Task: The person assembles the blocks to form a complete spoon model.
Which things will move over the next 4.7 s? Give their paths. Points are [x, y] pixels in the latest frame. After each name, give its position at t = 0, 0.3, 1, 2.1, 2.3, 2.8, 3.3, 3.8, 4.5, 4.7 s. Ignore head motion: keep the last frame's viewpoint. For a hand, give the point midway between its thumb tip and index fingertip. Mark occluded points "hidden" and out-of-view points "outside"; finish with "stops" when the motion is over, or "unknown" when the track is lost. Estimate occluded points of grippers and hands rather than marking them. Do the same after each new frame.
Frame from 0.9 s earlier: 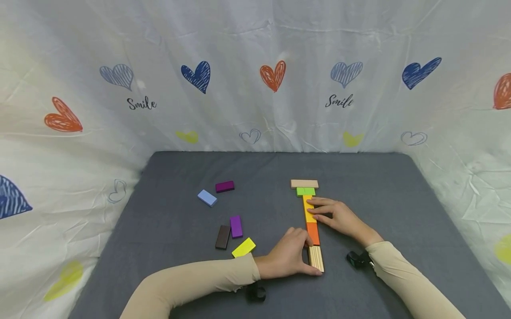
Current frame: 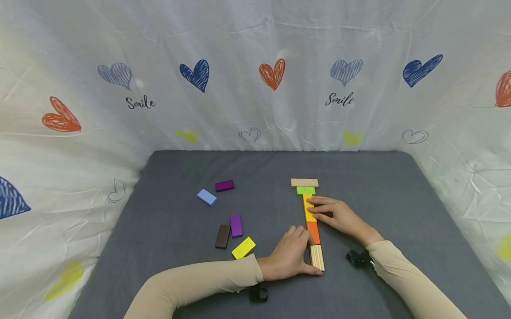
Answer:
light blue block: [207, 197] [207, 197] [207, 197] [207, 197] [207, 197] [207, 197] [207, 197] [206, 196] [220, 185] [236, 181]
left hand: [315, 262] [316, 262] [316, 260] [244, 184] [225, 180] [223, 182] [211, 187] [206, 196] [220, 185] [234, 182]

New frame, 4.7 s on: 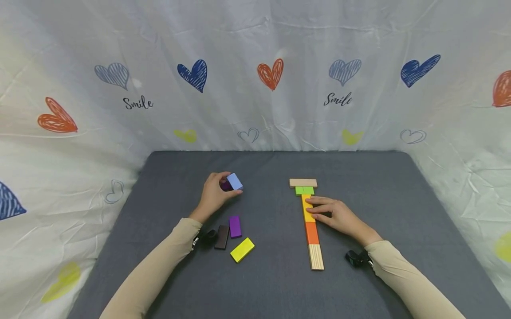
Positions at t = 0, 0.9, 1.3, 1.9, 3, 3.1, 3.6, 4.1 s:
light blue block: [235, 182] [282, 169] [285, 169] stops
left hand: [233, 183] [280, 171] [283, 171] [280, 172] [283, 172] [282, 172] [256, 166] [214, 180]

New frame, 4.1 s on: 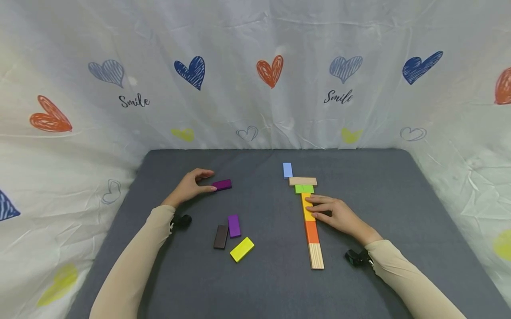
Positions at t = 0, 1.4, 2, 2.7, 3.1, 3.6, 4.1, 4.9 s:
dark plum block: [222, 184] [230, 180] [264, 171] [300, 171] stops
left hand: [213, 180] [220, 180] [255, 172] [291, 170] stops

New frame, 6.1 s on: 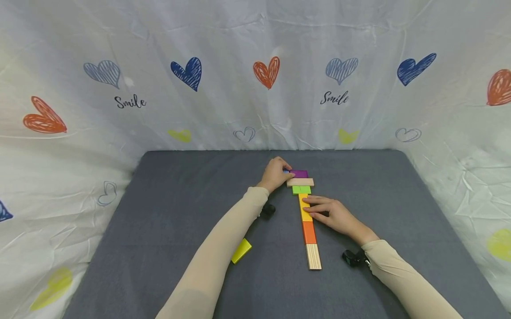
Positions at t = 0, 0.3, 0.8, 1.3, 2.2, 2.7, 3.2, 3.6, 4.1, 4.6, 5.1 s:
bright violet block: hidden hidden hidden hidden [232, 226] [232, 226] [232, 226] [231, 227] [237, 223] [253, 197] [281, 169]
left hand: [290, 173] [290, 172] [290, 172] [291, 172] [265, 189] [231, 216] [227, 220] [227, 221] [228, 219] [245, 196] [273, 170]

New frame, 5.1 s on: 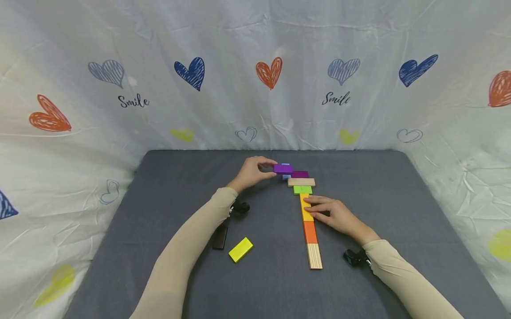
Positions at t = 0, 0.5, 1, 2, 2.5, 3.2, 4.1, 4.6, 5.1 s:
bright violet block: [283, 168] [296, 164] stops
left hand: [274, 170] [288, 164] [291, 165] [290, 165] [291, 164] [292, 165] [282, 159] [250, 179] [233, 218]

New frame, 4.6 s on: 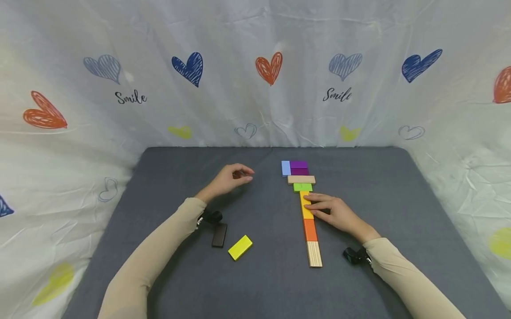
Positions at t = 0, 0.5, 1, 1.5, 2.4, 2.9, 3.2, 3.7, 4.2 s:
dark brown block: [219, 235] [219, 235] [219, 235] [219, 235] [238, 220] [261, 199] [280, 183] [310, 170] [313, 166]
left hand: [250, 177] [233, 216] [214, 237] [214, 237] [233, 221] [256, 200] [275, 185] [305, 171] [309, 166]

